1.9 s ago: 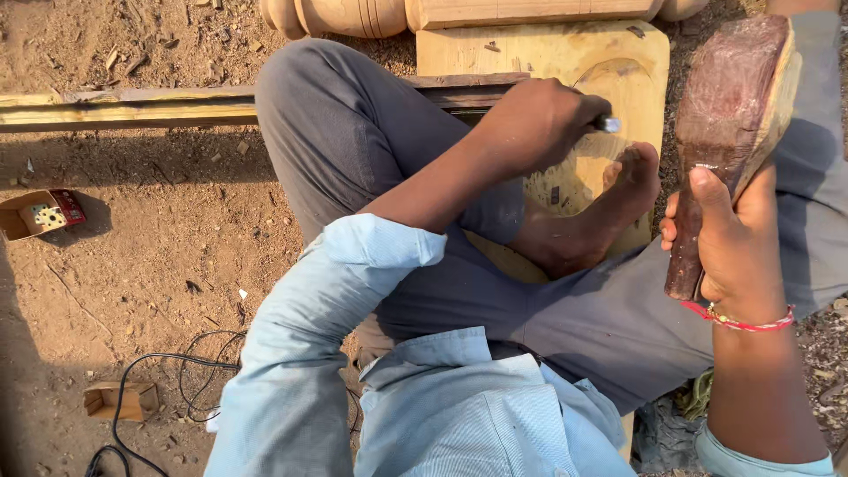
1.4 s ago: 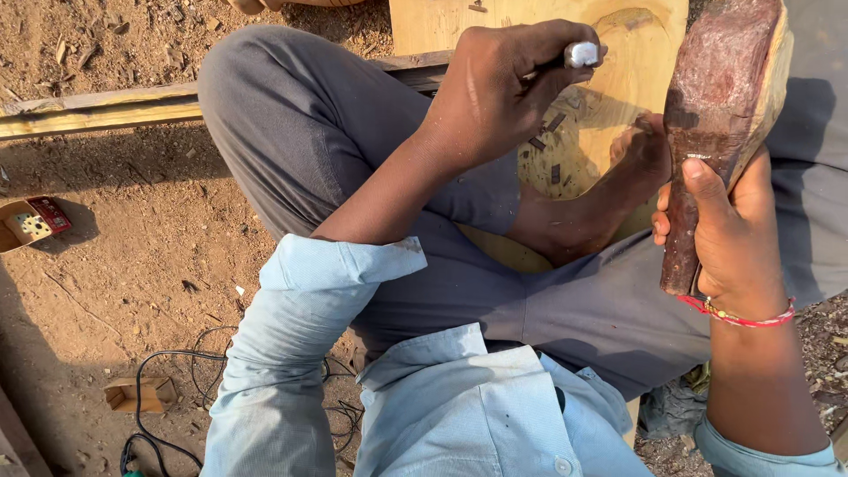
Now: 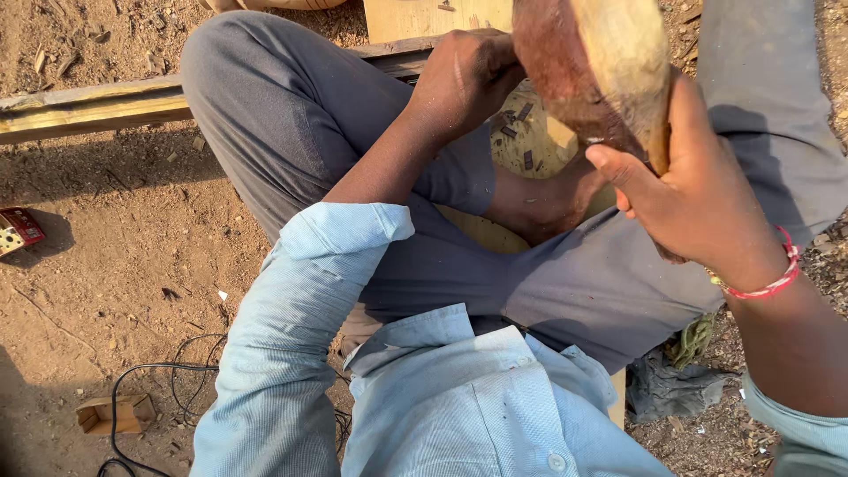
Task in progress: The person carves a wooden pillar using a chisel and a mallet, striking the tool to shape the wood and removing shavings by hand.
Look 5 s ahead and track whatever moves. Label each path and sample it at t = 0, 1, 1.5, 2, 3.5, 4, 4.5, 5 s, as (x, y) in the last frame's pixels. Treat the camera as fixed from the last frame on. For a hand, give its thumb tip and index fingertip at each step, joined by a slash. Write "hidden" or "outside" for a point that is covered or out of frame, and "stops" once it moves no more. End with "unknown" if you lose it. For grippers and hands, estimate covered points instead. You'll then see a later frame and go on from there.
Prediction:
wooden mallet: (603, 86) (694, 78) (679, 91) (716, 82) (650, 96) (580, 84) (590, 79) (590, 69)
metal chisel: hidden (525, 58) (534, 53) (563, 71) (516, 60) (507, 60) (498, 61) (510, 56)
left hand: (530, 68)/(532, 57) (529, 69)/(532, 50) (534, 73)/(535, 58) (561, 76)/(557, 64) (516, 72)/(517, 51) stops
right hand: (601, 164)/(650, 89) (670, 163)/(681, 135) (592, 163)/(640, 104) (706, 101)/(703, 94) (596, 173)/(656, 116) (598, 150)/(630, 116) (606, 144)/(640, 116) (576, 153)/(622, 108)

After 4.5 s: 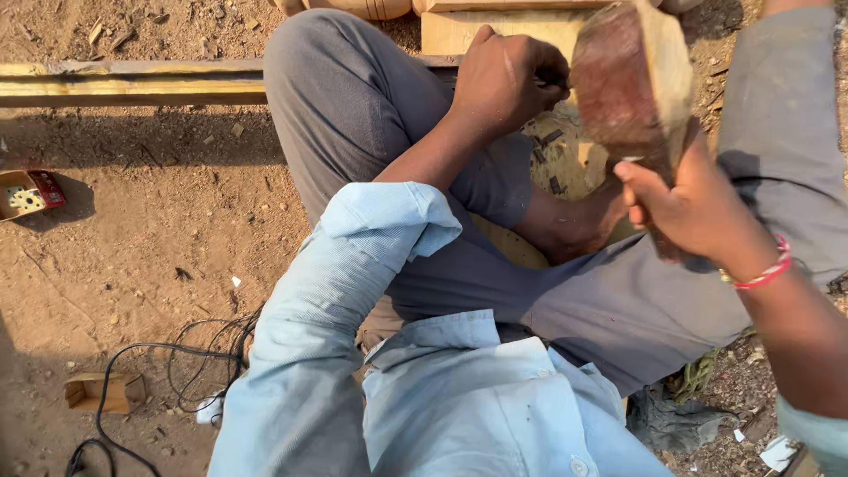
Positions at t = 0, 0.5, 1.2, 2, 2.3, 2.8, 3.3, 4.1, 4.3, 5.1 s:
wooden mallet: (639, 106) (638, 97) (712, 130) (806, 144) (631, 100) (634, 102) (643, 100) (697, 127) (714, 127) (620, 101)
metal chisel: (546, 82) (557, 79) (608, 158) (569, 90) (544, 89) (547, 75) (559, 72) (588, 78) (596, 79) (538, 87)
left hand: (559, 91)/(559, 77) (559, 89)/(559, 78) (585, 144)/(599, 130) (572, 95)/(578, 78) (565, 89)/(567, 80) (561, 85)/(563, 11) (563, 82)/(562, 11) (578, 159)/(592, 144) (583, 102)/(598, 78) (558, 90)/(558, 80)
right hand: (650, 165)/(679, 145) (617, 172)/(662, 136) (693, 176)/(697, 166) (751, 208)/(748, 185) (627, 180)/(655, 141) (646, 174)/(672, 158) (625, 181)/(657, 153) (684, 172)/(690, 166) (700, 176)/(700, 168) (618, 179)/(649, 151)

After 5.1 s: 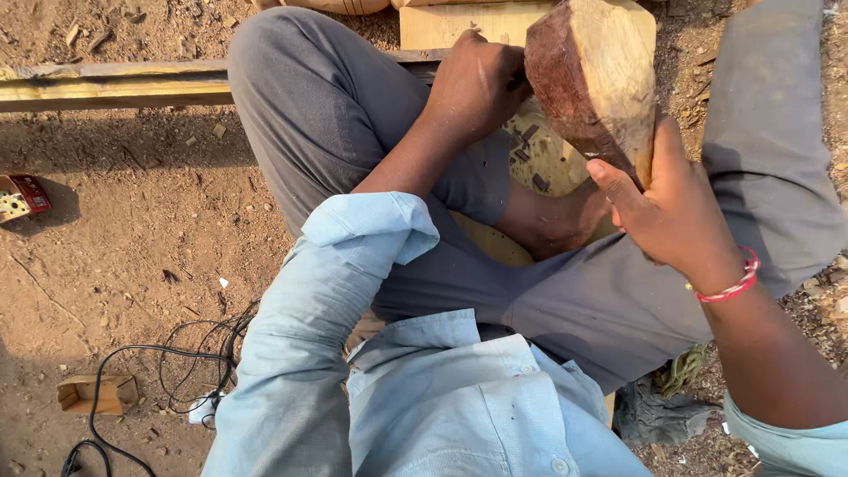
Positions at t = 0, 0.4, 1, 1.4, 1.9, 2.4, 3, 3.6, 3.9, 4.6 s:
wooden mallet: (596, 93) (665, 84) (601, 91) (739, 191) (593, 96) (680, 116) (726, 111) (770, 206) (631, 75) (603, 94)
metal chisel: (517, 80) (538, 79) (525, 63) (534, 72) (517, 72) (574, 144) (543, 76) (539, 67) (545, 66) (532, 70)
left hand: (537, 82)/(537, 72) (534, 83)/(533, 67) (526, 78)/outside (532, 77)/outside (524, 76)/(510, 5) (553, 134)/(572, 111) (551, 83)/(556, 66) (543, 84)/(541, 69) (540, 83)/(537, 70) (544, 82)/(534, 48)
right hand: (596, 173)/(629, 143) (600, 162)/(626, 131) (605, 167)/(626, 143) (617, 181)/(650, 138) (588, 151)/(602, 145) (667, 160)/(671, 158) (687, 173)/(694, 139) (768, 205)/(718, 185) (643, 177)/(666, 165) (587, 166)/(612, 141)

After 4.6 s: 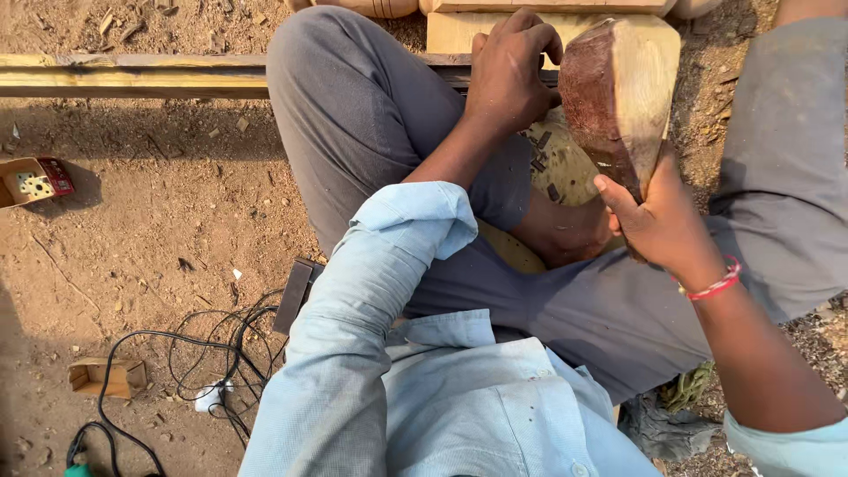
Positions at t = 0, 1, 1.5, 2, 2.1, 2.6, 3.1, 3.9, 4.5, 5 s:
wooden mallet: (620, 106) (722, 136) (620, 96) (610, 105) (671, 93) (661, 100) (754, 120) (731, 80) (748, 127) (748, 127)
metal chisel: (549, 80) (571, 89) (530, 77) (534, 72) (569, 86) (567, 81) (578, 73) outside (198, 126) hidden
long wooden rail with metal bracket: (166, 76) (166, 76) (166, 76) (166, 76) (166, 76) (166, 76) (166, 76) (166, 76) (209, 91) (184, 107)
left hand: (560, 92)/(551, 58) (563, 93)/(578, 74) (542, 88)/(543, 59) (546, 87)/(522, 27) (550, 84)/(524, 20) (545, 79)/(527, 22) (571, 101)/(594, 73) (572, 41)/(557, 1) (258, 115)/(198, 76) (336, 210)/(307, 174)
right hand: (603, 176)/(627, 153) (704, 166)/(697, 161) (613, 154)/(655, 114) (624, 163)/(633, 165) (655, 158)/(664, 157) (636, 160)/(651, 149) (732, 168)/(738, 143) (702, 124)/(742, 107) (554, 117)/(576, 87) (554, 88)/(583, 90)

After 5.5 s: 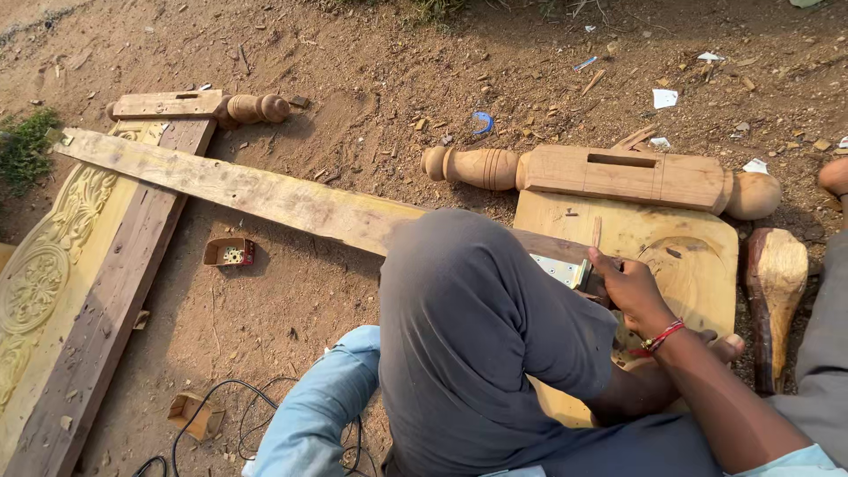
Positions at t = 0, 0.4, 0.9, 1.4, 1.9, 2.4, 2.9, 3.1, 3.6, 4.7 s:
metal chisel: hidden hidden (411, 172) (490, 61) (522, 199) (520, 204) (530, 221) (536, 212) (635, 145) (681, 173)
long wooden rail with metal bracket: (325, 212) (348, 213) (345, 175) (359, 166) (337, 169) (334, 162) (336, 173) (350, 167) (357, 163) (357, 163)
left hand: (409, 257)/(404, 231) (430, 262)/(436, 240) (463, 213)/(474, 199) (527, 84)/(508, 76) (565, 270)/(568, 237) (564, 265)/(562, 256) (572, 273)/(568, 272) (577, 276)/(574, 262) (677, 140)/(668, 166) (675, 174)/(674, 167)
right hand: (593, 254)/(596, 279) (638, 265)/(653, 262) (614, 264)/(644, 226) (617, 269)/(632, 240) (606, 289)/(623, 255) (619, 280)/(628, 253) (619, 281)/(619, 252) (620, 279)/(617, 250) (637, 265)/(649, 229) (656, 299)/(671, 276)

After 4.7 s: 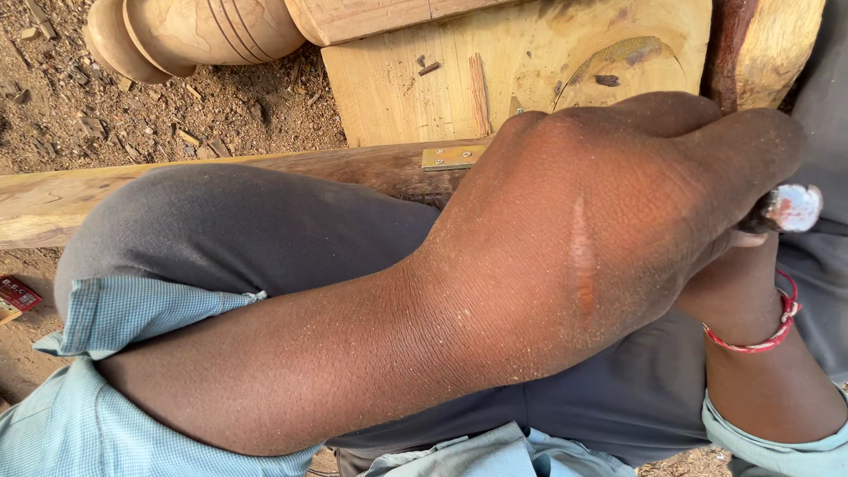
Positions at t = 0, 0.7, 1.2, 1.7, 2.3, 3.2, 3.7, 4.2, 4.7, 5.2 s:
wooden mallet: (762, 53) (762, 53) (762, 53) (762, 53) (815, 108) outside outside outside outside (757, 332)
metal chisel: (775, 209) (711, 248) (676, 249) (674, 280) (668, 285) (680, 243) (690, 257) (668, 216) (677, 238) hidden
left hand: (756, 208)/(751, 164) (741, 242)/(720, 207) (739, 272)/(723, 264) (783, 328)/(703, 301) (760, 330)/(654, 296) (721, 287)/(650, 241) (742, 317)/(673, 257) (726, 270)/(664, 230) (707, 277)/(651, 243) (691, 256)/(699, 236)
right hand: (647, 227)/(668, 173) (615, 225)/(643, 162) (612, 207)/(641, 129) unknown

